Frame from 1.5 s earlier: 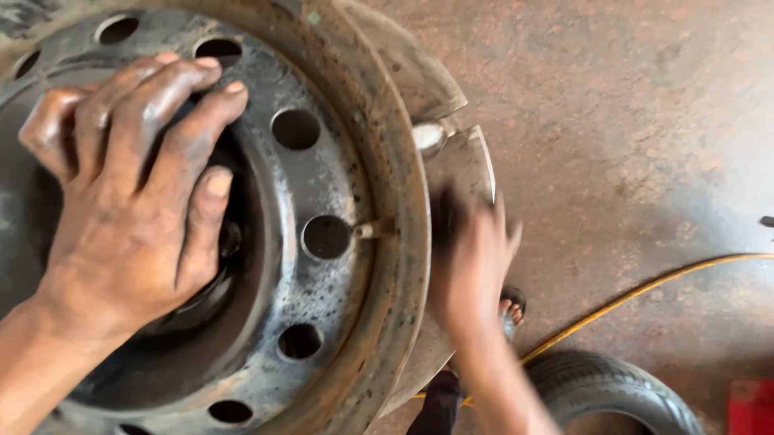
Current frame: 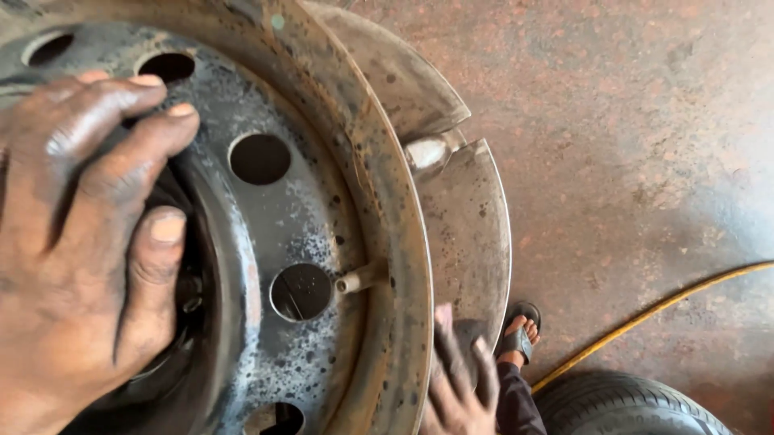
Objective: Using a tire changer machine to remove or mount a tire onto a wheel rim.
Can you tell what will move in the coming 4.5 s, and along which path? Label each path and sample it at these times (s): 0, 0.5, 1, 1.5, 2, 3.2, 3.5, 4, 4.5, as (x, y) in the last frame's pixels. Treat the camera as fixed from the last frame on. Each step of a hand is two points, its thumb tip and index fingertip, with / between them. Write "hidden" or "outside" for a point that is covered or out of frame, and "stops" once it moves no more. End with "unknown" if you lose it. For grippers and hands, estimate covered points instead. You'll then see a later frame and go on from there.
steel wheel rim: (121, 260) (123, 278) (99, 268) (91, 267) (78, 273) outside outside (7, 265) (24, 261)
piece of reddish sandpaper: (462, 338) (449, 250) (445, 276) (449, 289) (421, 180) (424, 194) (399, 162) (397, 161) (387, 132)
left hand: (185, 199)/(183, 120) (181, 199)/(179, 128) (162, 204)/(164, 131) (151, 203)/(151, 122) (149, 212)/(160, 134) (112, 274)/(90, 146) (126, 293)/(96, 168) (147, 323)/(116, 186) (157, 327)/(143, 181)
right hand: (419, 331)/(412, 283) (397, 316)/(403, 241) (401, 347)/(399, 276) (410, 328)/(398, 270) (388, 265)/(375, 187) (407, 257)/(371, 181) (390, 241)/(356, 172) (390, 228)/(360, 165) (373, 240)/(354, 149)

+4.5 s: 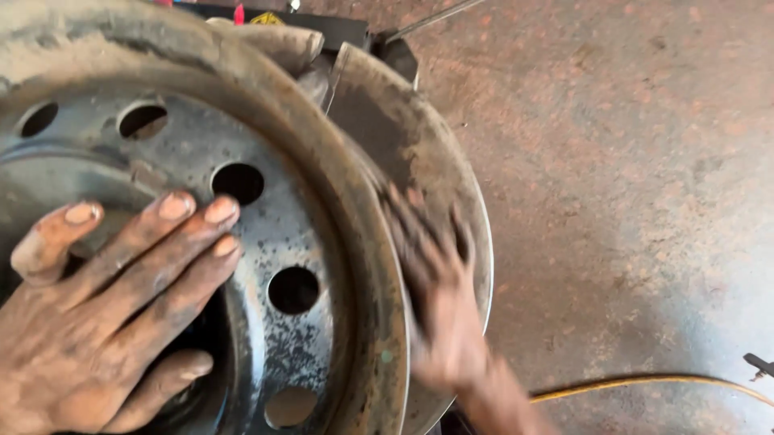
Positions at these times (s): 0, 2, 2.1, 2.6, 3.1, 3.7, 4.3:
steel wheel rim: (133, 296) (184, 283) (182, 283) (187, 274) (166, 261) (126, 273) (164, 278)
piece of reddish sandpaper: (414, 224) (443, 354) (445, 355) (450, 283) (437, 273) (425, 289) (436, 263)
left hand: (207, 357)/(224, 245) (154, 200)/(132, 121) (147, 203)/(142, 125) (176, 196)/(163, 122) (163, 189)/(154, 121) (181, 225)/(205, 137) (208, 242)/(239, 149)
right hand: (379, 311)/(383, 225) (387, 354)/(421, 329) (395, 351)/(416, 332) (418, 299)/(419, 294) (407, 256)/(439, 229) (398, 264)/(422, 239) (386, 324)/(402, 258)

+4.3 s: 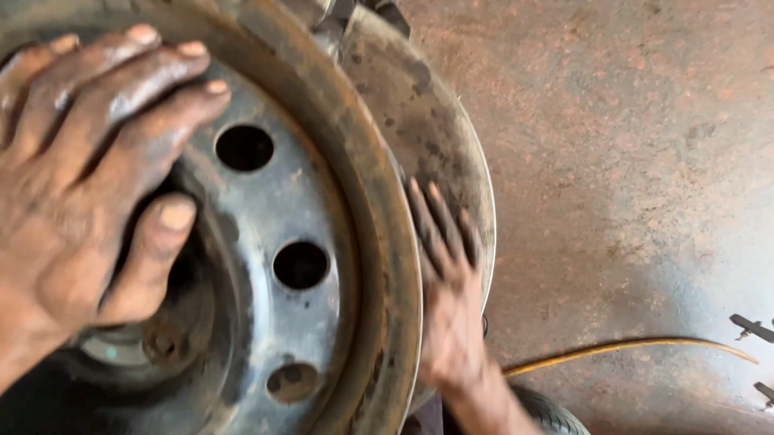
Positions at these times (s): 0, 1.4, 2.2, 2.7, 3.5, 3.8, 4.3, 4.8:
steel wheel rim: (139, 248) (151, 236) (124, 248) (97, 229) (81, 228) (97, 224) (124, 228) (64, 216)
piece of reddish sandpaper: (433, 230) (434, 251) (420, 270) (409, 169) (422, 233) (425, 230) (414, 169) (424, 271)
left hand: (188, 206)/(216, 101) (216, 249)/(242, 116) (184, 197)/(188, 66) (199, 228)/(225, 88) (215, 231)/(237, 87) (214, 231)/(235, 90) (220, 248)/(240, 98) (205, 237)/(225, 91)
right hand: (382, 293)/(397, 225) (377, 349)/(395, 263) (391, 323)/(395, 252) (386, 252)/(386, 189) (400, 279)/(391, 216) (402, 252)/(401, 217) (400, 183)/(411, 191) (426, 250)/(447, 210)

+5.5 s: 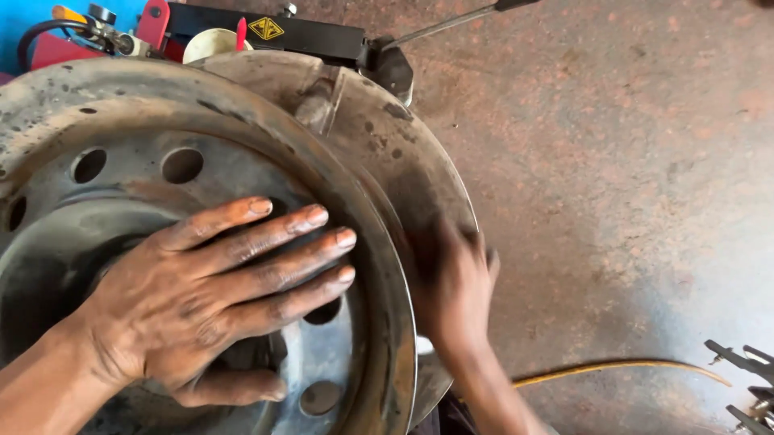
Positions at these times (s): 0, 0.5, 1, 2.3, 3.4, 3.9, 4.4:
steel wheel rim: (157, 308) (97, 283) (30, 317) (121, 348) (165, 317) (159, 333) (165, 349)
piece of reddish sandpaper: (426, 248) (408, 229) (433, 259) (362, 123) (407, 140) (385, 136) (439, 189)
left hand: (283, 385)/(338, 272) (248, 309)/(206, 209) (270, 391)/(257, 276) outside/(129, 372) (57, 388)/outside (11, 343)/outside (34, 293)/outside
right hand: (392, 241)/(413, 226) (375, 221)/(396, 217) (408, 234)/(425, 192) (371, 131)/(375, 135) (377, 147)/(386, 135) (369, 148)/(386, 143) (394, 163)/(413, 159)

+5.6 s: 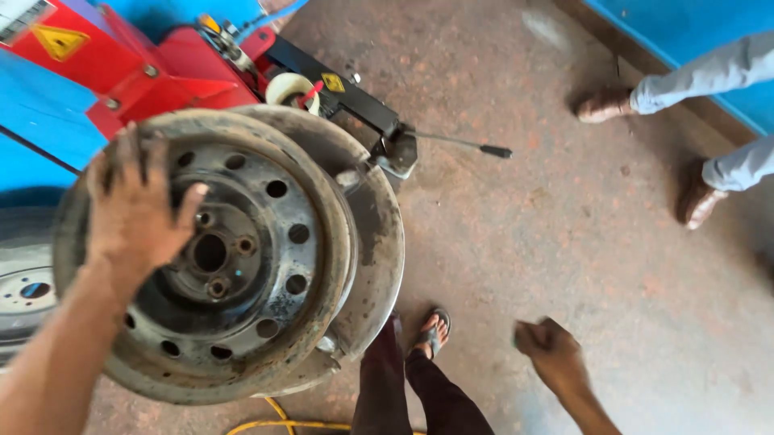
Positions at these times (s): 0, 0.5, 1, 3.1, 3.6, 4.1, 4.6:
steel wheel rim: (206, 254) (216, 277) (65, 286) (179, 234) (198, 193) (206, 200) (210, 206)
piece of reddish sandpaper: (530, 336) (544, 392) (494, 368) (313, 256) (335, 283) (351, 226) (348, 204)
left hand: (206, 191)/(163, 138) (367, 285)/(341, 280) (100, 310)/(102, 310) outside (294, 184)/(269, 143) (298, 205)/(276, 165) (298, 208)/(276, 170)
right hand: (514, 329)/(525, 344) (530, 386)/(543, 399) (484, 359)/(496, 377) (294, 245)/(302, 247) (325, 267)/(331, 266) (342, 221)/(348, 217) (333, 207)/(342, 206)

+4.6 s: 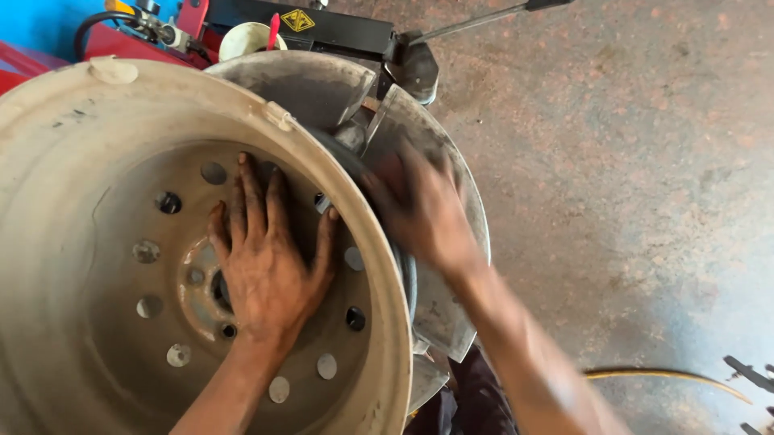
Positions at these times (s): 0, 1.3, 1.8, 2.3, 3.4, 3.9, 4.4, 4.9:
piece of reddish sandpaper: (393, 179) (427, 321) (423, 320) (393, 196) (373, 166) (429, 298) (431, 253) (434, 271)
left hand: (328, 218)/(270, 176) (322, 205)/(262, 169) (329, 209)/(264, 169) (326, 210)/(263, 168) (322, 210)/(261, 168) (324, 203)/(264, 162) stops
right hand: (376, 193)/(385, 186) (390, 343)/(418, 311) (395, 368)/(402, 304) (389, 269)/(386, 201) (381, 229)/(360, 173) (408, 333)/(400, 267) (406, 306)/(401, 241) (374, 346)/(399, 269)

